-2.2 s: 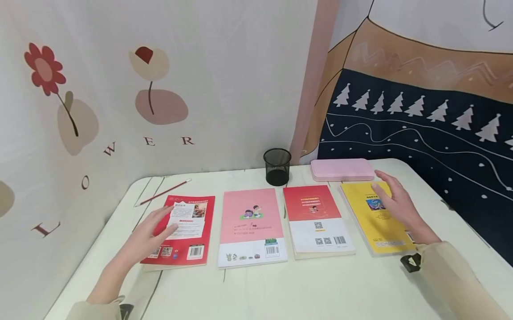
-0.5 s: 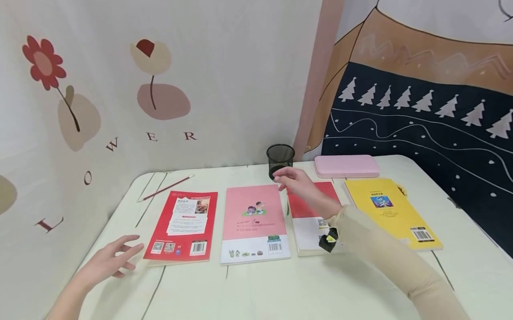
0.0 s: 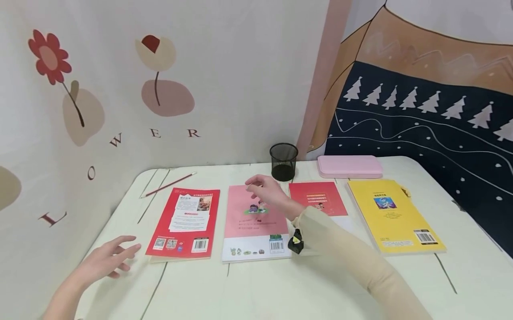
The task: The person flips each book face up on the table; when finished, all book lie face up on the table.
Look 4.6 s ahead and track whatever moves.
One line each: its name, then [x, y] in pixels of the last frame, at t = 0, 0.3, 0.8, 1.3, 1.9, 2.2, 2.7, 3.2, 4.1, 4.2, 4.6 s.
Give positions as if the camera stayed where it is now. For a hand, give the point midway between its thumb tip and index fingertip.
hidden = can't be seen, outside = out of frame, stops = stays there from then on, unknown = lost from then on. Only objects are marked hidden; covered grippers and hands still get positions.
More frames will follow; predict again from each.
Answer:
red storybook with colorful illustrated cover: [186, 222] [186, 222] [186, 222] [188, 224] [188, 223] [189, 223] [189, 225] [185, 222] [188, 218] [188, 217] [190, 211]
left hand: [129, 244] [134, 246] [144, 243] [151, 246] [153, 250] [152, 250] [150, 251] [151, 249] [147, 245] [146, 242] [146, 235]
right hand: [239, 187] [224, 192] [210, 193] [206, 194] [204, 195] [205, 194] [210, 189] [205, 186] [210, 183] [211, 182] [214, 174]

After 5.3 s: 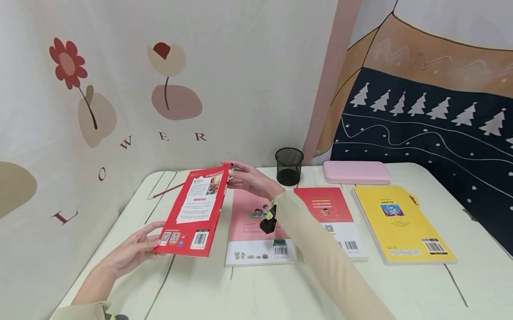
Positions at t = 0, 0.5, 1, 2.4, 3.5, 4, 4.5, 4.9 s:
red storybook with colorful illustrated cover: [196, 210] [194, 207] [195, 199] [189, 195] [179, 190] [172, 186] [179, 192] [181, 200]
left hand: [155, 234] [158, 236] [156, 232] [146, 231] [137, 229] [134, 230] [141, 229] [136, 222]
right hand: [218, 168] [218, 167] [220, 165] [222, 164] [219, 179] [217, 187] [221, 191] [222, 194]

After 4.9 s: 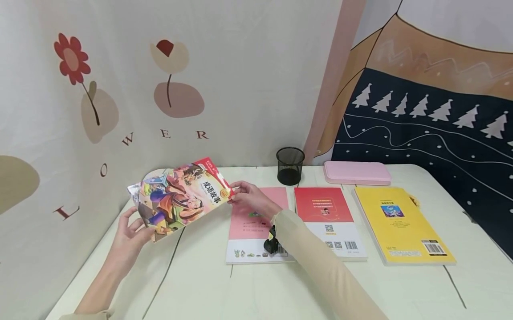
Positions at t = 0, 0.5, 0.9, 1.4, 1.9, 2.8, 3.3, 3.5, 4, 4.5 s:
red storybook with colorful illustrated cover: [183, 197] [185, 211] [188, 217] [190, 224] stops
left hand: [138, 218] [132, 216] [137, 223] [140, 237] [147, 251] [147, 249] [147, 236] [153, 227] [180, 229] [207, 237]
right hand: [223, 192] [225, 196] [226, 195] [221, 196] [217, 195] [215, 193] [222, 187] [225, 184] [242, 185] [262, 183]

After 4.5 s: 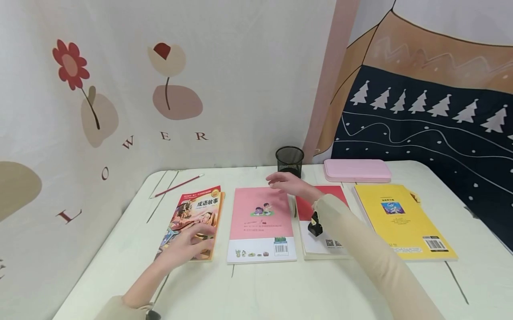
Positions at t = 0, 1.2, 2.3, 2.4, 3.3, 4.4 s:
left hand: [208, 238] [225, 250] [225, 250] [225, 250] [221, 243] [222, 245]
right hand: [262, 183] [273, 184] [276, 184] [276, 183] [279, 178] [279, 178]

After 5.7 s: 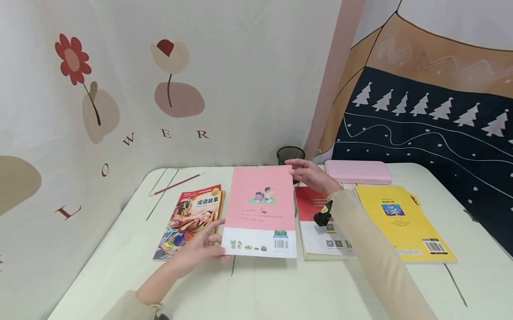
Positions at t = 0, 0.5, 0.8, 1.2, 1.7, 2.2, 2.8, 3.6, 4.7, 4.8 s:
pink and white book: [261, 211] [262, 207] [265, 205] [266, 204] [267, 203] [267, 203] [265, 202] [261, 197] stops
left hand: [218, 236] [218, 234] [220, 235] [223, 236] [227, 238] [231, 238] [229, 238] [230, 239] [235, 247] [236, 248]
right hand: [281, 167] [283, 160] [283, 156] [283, 153] [284, 151] [284, 149] [284, 149] [284, 147] [279, 144] [278, 144]

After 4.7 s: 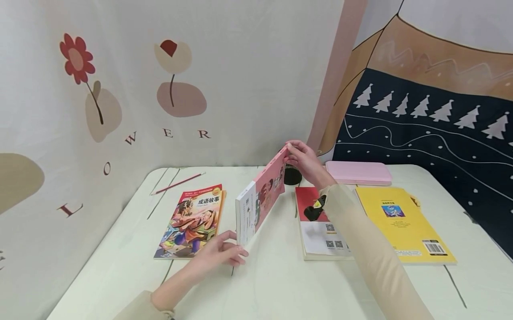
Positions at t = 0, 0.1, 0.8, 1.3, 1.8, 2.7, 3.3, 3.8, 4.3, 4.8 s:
pink and white book: [263, 196] [262, 196] [259, 200] [256, 205] [257, 209] [254, 221] [253, 225] [255, 226] [258, 228] [261, 228]
left hand: [236, 246] [237, 247] [241, 252] [245, 257] [250, 262] [258, 269] [262, 271] [265, 269] [267, 277] [230, 245]
right hand: [280, 144] [279, 145] [274, 147] [265, 151] [260, 156] [246, 172] [242, 185] [242, 188] [251, 184] [272, 185]

